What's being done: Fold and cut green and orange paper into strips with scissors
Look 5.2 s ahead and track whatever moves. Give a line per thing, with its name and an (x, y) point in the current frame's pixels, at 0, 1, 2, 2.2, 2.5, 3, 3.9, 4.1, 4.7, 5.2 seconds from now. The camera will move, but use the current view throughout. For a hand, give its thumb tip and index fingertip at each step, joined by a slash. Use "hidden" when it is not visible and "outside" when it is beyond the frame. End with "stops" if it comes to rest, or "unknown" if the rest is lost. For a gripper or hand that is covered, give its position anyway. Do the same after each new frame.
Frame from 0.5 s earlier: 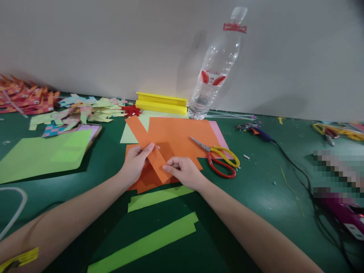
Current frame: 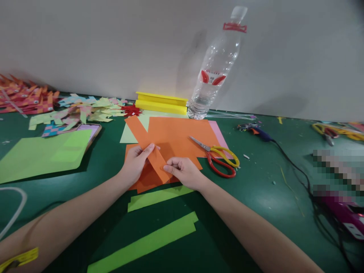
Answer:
orange paper strips: (148, 148) (155, 155) (149, 142) (154, 138) (155, 143) (158, 145) (166, 131) (166, 132) (178, 125) (195, 145)
bright green paper sheet: (45, 155) (45, 155) (45, 155) (45, 155) (45, 155) (30, 157) (151, 122) (154, 122) stops
right hand: (162, 168)/(169, 174) (162, 168)/(168, 174) (167, 163)/(167, 163) (170, 158)/(170, 158) (169, 158)/(169, 159) (170, 158)/(170, 159) (178, 150)/(178, 152) (177, 151)/(177, 152) (171, 159)/(175, 159) (171, 157)/(178, 170)

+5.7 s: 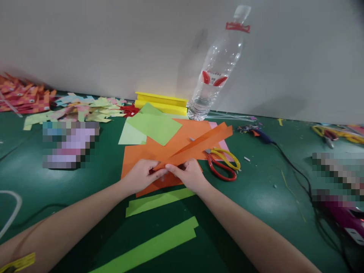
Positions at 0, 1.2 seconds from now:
right hand: (167, 168)/(169, 168) (174, 157)/(187, 168)

